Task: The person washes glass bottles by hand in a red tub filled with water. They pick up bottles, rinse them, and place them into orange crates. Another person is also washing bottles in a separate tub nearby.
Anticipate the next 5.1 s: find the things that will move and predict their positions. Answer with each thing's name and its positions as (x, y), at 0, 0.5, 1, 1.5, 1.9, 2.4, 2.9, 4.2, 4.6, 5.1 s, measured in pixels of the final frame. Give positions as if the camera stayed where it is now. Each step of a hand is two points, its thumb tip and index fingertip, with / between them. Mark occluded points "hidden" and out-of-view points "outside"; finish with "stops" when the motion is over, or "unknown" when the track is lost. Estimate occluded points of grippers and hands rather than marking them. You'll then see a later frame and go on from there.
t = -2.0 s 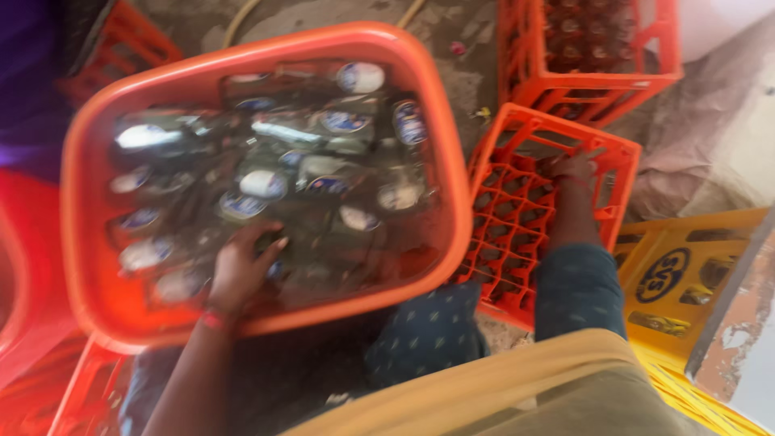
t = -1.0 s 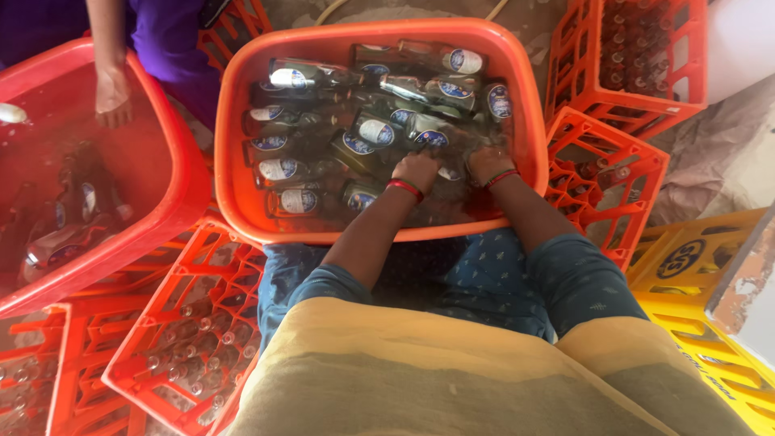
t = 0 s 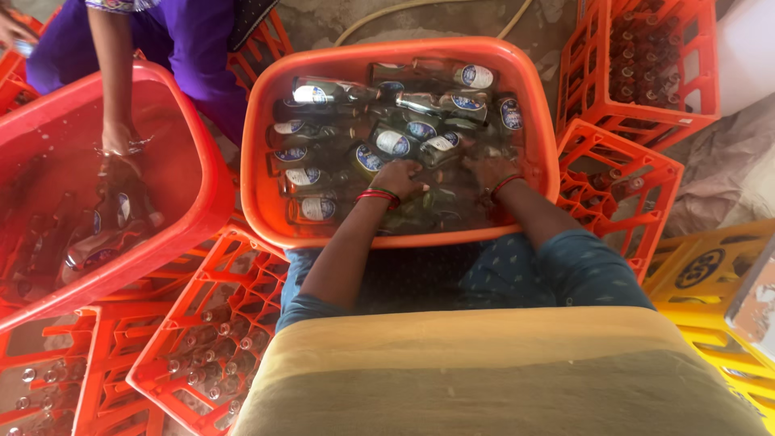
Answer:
glass bottle with blue and white label: (451, 177) (428, 153) (437, 145) (459, 135) (431, 142) (436, 143) (428, 144) (443, 149) (443, 137) (450, 123)
left hand: (428, 188)/(421, 165) (405, 135)/(383, 129) (375, 121)/(376, 128) (398, 131)/(396, 125) (379, 122)/(384, 127) (386, 123)/(392, 126) (379, 122)/(383, 124) (382, 121)/(387, 124) (383, 119)/(363, 124) (380, 118)/(394, 117)
right hand: (479, 183)/(467, 163) (444, 172)/(443, 137) (465, 126)/(466, 134) (498, 115)/(482, 127) (483, 122)/(479, 123) (483, 122)/(486, 123) (474, 130)/(472, 132) (489, 128)/(478, 132) (492, 117)/(480, 126) (486, 108)/(493, 103)

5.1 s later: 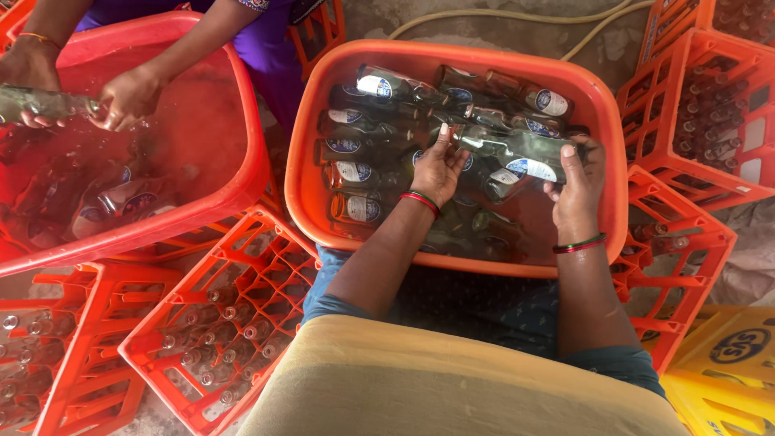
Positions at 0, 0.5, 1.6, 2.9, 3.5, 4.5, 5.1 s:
glass bottle with blue and white label: (518, 150) (520, 147) (501, 140) (508, 140) stops
left hand: (443, 130)/(455, 131) (444, 129)/(455, 141) (449, 122)/(450, 104) (449, 134)/(456, 135) (456, 138)/(458, 139) stops
right hand: (570, 145)/(573, 141) (568, 145)/(588, 135) (566, 147)/(557, 138) (560, 142)/(572, 132) stops

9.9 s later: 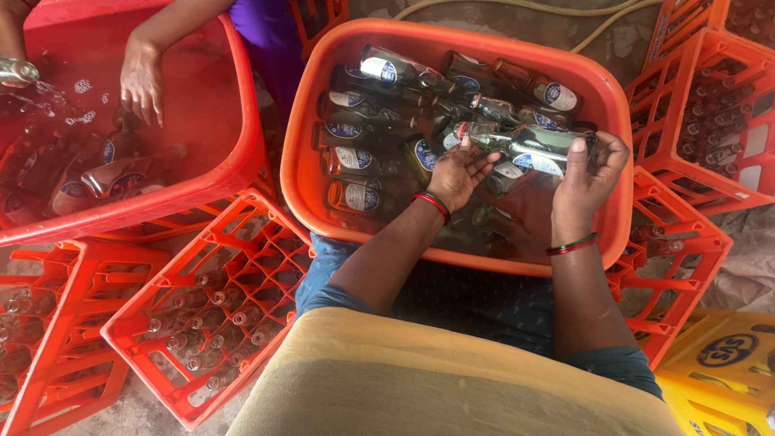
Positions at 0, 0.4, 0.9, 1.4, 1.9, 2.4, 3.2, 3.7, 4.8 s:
glass bottle with blue and white label: (526, 144) (526, 145) (525, 146) (526, 146) (527, 147) (528, 147) (529, 145) (616, 178) (618, 226)
left hand: (468, 141)/(479, 142) (468, 142)/(479, 141) (465, 145)/(477, 144) (468, 146)/(479, 145) (467, 141)/(480, 146) (467, 140)/(481, 148) (470, 134)/(476, 133) (587, 204)/(605, 144) (534, 202)/(539, 189)
right hand: (581, 143)/(599, 135) (580, 140)/(598, 135) (574, 142)/(596, 137) (575, 143)/(597, 138) (572, 144)/(598, 138) (573, 146)/(600, 138) (588, 142)/(605, 138) (613, 187)/(650, 157) (615, 221)/(619, 234)

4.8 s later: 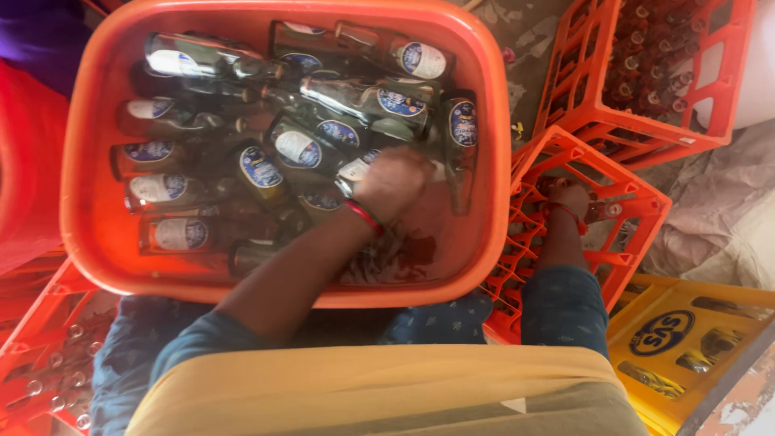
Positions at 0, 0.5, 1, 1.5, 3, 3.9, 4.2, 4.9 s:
glass bottle with blue and white label: (553, 188) (556, 205) (556, 205) (556, 205) hidden hidden hidden hidden
glass bottle with blue and white label: hidden hidden (392, 144) (390, 147) (358, 154) (397, 143) (383, 155) (388, 153)
left hand: (416, 194)/(421, 178) (351, 190)/(341, 149) (356, 180)/(344, 132) (363, 164)/(340, 134) (293, 134)/(298, 128) (313, 132)/(323, 130) (298, 138)/(304, 125) (305, 131)/(312, 131)
right hand: (553, 180)/(559, 194) (410, 178)/(421, 168) (419, 155)/(422, 135) (429, 203)/(407, 165) (431, 122)/(425, 129) (446, 122)/(433, 127) (434, 128)/(411, 144) (429, 128)/(419, 133)

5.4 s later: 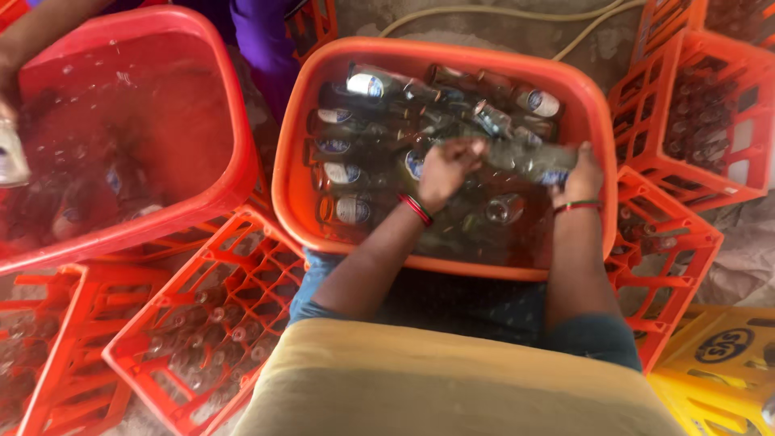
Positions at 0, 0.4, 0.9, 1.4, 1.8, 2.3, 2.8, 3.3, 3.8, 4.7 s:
glass bottle with blue and white label: (528, 160) (499, 163) (512, 154) (510, 156) (491, 156) (488, 143) (496, 138) stops
left hand: (455, 150)/(460, 144) (452, 140)/(455, 139) (463, 136)/(462, 135) (456, 127)/(455, 127) (447, 122)/(444, 92) (434, 123)/(434, 110) (435, 127)/(442, 127) (435, 129)/(446, 136) (436, 129)/(447, 141) (439, 128)/(449, 143)
right hand: (570, 138)/(556, 141) (567, 142)/(552, 147) (575, 144)/(560, 149) (561, 143)/(543, 151) (537, 143)/(510, 153) (539, 134)/(521, 139) (541, 128)/(539, 133) (541, 128)/(540, 133) (542, 128)/(544, 131) (544, 127)/(546, 129)

